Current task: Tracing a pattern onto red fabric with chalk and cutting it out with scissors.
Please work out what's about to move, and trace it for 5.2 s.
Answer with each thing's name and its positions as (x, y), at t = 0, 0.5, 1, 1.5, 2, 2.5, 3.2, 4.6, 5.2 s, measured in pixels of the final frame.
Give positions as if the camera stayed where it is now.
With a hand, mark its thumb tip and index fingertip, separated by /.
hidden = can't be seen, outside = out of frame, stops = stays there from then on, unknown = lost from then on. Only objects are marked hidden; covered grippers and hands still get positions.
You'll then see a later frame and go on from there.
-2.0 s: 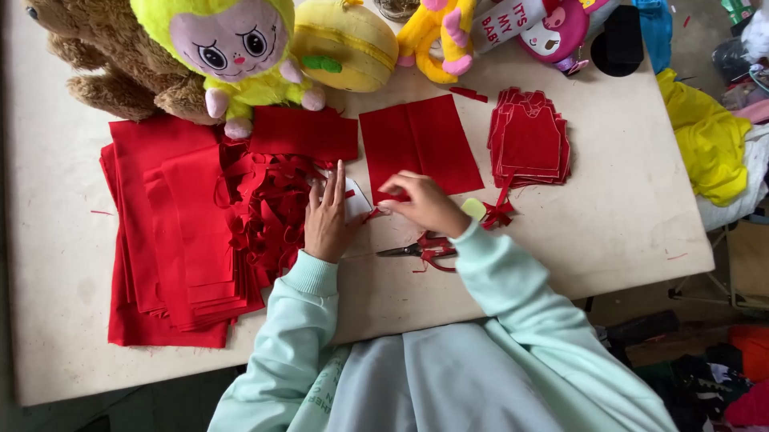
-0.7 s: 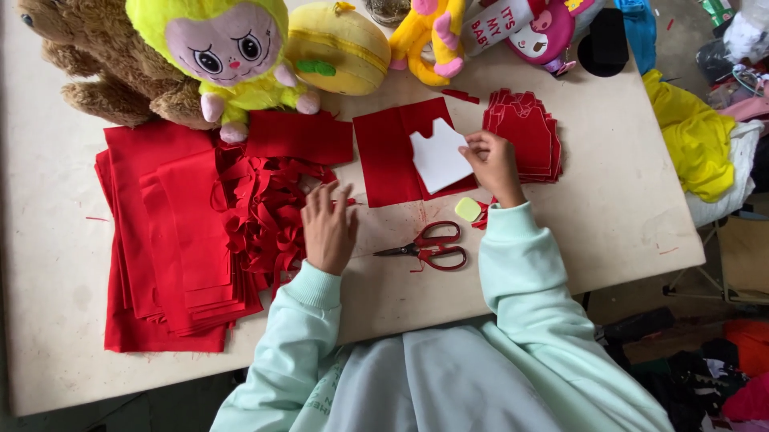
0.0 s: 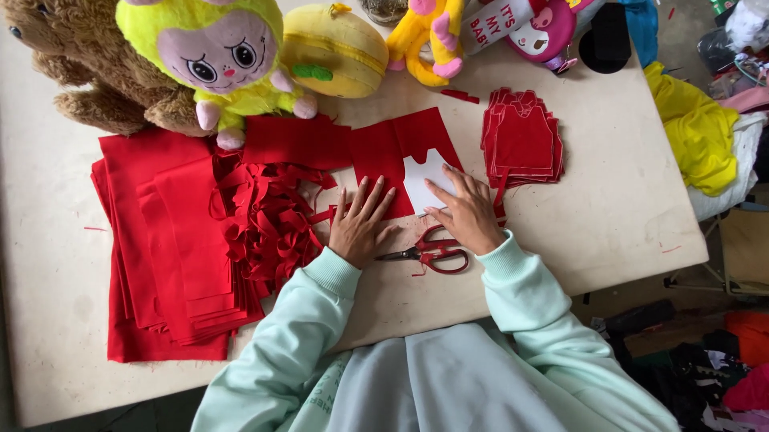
white paper vest template: (430, 182) (429, 184) (428, 185) (427, 185) (427, 184) (429, 184) (430, 185) (417, 150) (356, 171)
creased red fabric square: (406, 163) (399, 175) (399, 174) (399, 174) (399, 174) (399, 174) (399, 174) (404, 170) (395, 174)
left hand: (398, 226)/(395, 190) (372, 208)/(359, 175) (364, 201)/(344, 169) (364, 202)/(342, 169) (364, 201)/(343, 168) (364, 201)/(343, 168) (364, 201)/(343, 169) (423, 216)/(404, 190) (429, 211)/(406, 193)
right hand: (427, 209)/(426, 184) (435, 202)/(427, 184) (433, 203)/(425, 182) (431, 204)/(426, 183) (432, 204)/(427, 184) (436, 204)/(431, 185) (433, 205)/(429, 185) (443, 154)/(446, 147) (345, 149)/(336, 146)

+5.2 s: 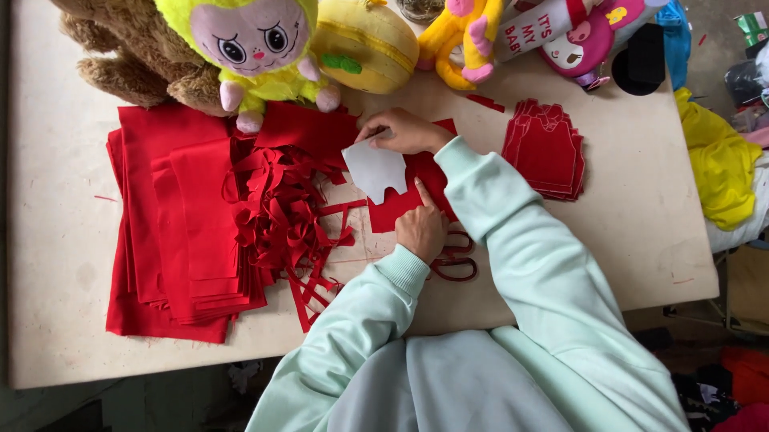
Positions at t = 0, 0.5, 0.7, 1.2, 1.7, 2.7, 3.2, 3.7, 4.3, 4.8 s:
white paper vest template: (375, 168) (385, 176) (388, 168) stops
left hand: (444, 217)/(422, 196) (445, 217)/(423, 201) (447, 218)/(427, 212) (448, 217)/(430, 218) (448, 217)/(430, 219) (446, 218)/(430, 217) (442, 222)/(427, 215) stops
right hand: (367, 145)/(357, 141) (390, 182)/(388, 156) (393, 171)/(391, 145) stops

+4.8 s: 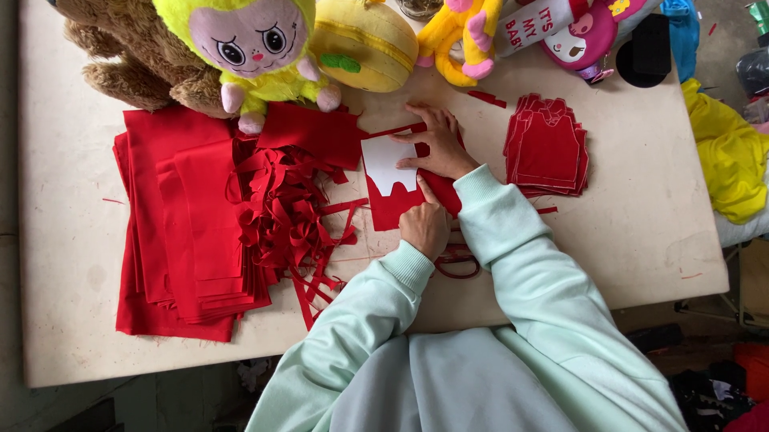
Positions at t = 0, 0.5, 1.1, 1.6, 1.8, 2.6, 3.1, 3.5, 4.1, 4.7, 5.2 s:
white paper vest template: (390, 163) (390, 163) (390, 163) (390, 164) (388, 165) (447, 176) (450, 184) (449, 189) stops
left hand: (446, 216)/(428, 207) (440, 220)/(430, 215) (435, 222)/(425, 209) (431, 220)/(419, 193) (430, 218)/(421, 186) (417, 214)/(416, 186) (407, 205)/(417, 181) (407, 205)/(418, 180) (407, 204)/(417, 180) (428, 203)/(419, 179) (428, 204)/(418, 180)
right hand: (395, 166)/(392, 140) (395, 163)/(392, 142) (400, 151)/(396, 143) (412, 133)/(388, 139) (411, 144)/(388, 155) (457, 201)/(450, 184) (454, 207)/(445, 195) (455, 211)/(447, 206) (456, 211)/(448, 206) (456, 211)/(447, 205) (470, 204)/(463, 187)

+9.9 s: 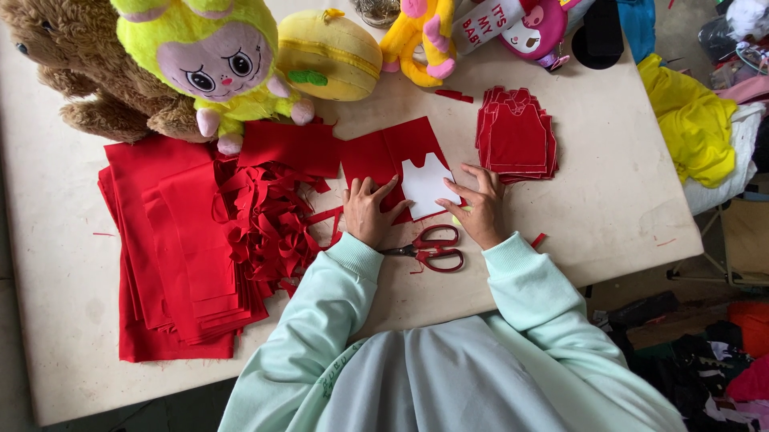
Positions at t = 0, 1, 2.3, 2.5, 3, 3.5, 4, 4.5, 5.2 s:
left hand: (409, 202)/(395, 179) (408, 201)/(395, 179) (408, 201)/(395, 179) (407, 202)/(395, 178) (405, 202)/(395, 181) (392, 213)/(395, 193) (382, 199)/(392, 182) (393, 206)/(395, 182) (406, 211)/(396, 183)
right hand: (439, 200)/(445, 183) (438, 200)/(444, 182) (437, 201)/(443, 182) (437, 200)/(444, 182) (423, 209)/(450, 174) stops

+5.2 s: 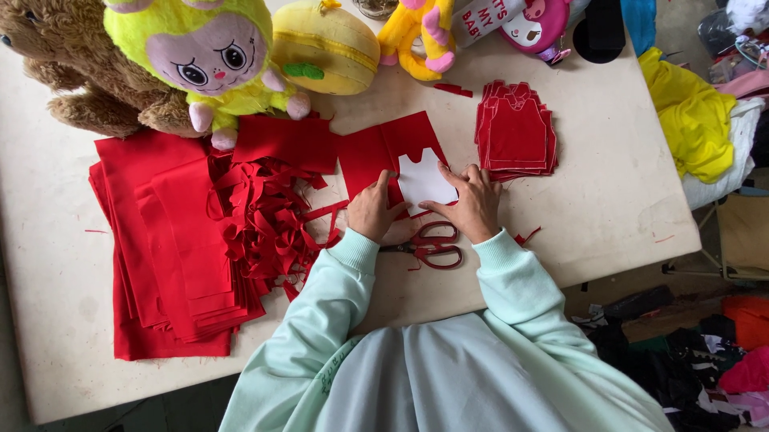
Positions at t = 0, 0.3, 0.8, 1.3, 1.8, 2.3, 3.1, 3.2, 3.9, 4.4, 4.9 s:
right hand: (424, 206)/(440, 168) (420, 204)/(439, 166) (422, 205)/(439, 165) (422, 204)/(438, 164) (416, 206)/(449, 151) (422, 206)/(440, 169) (422, 206)/(448, 156) (416, 202)/(464, 143) (421, 207)/(440, 170) stops

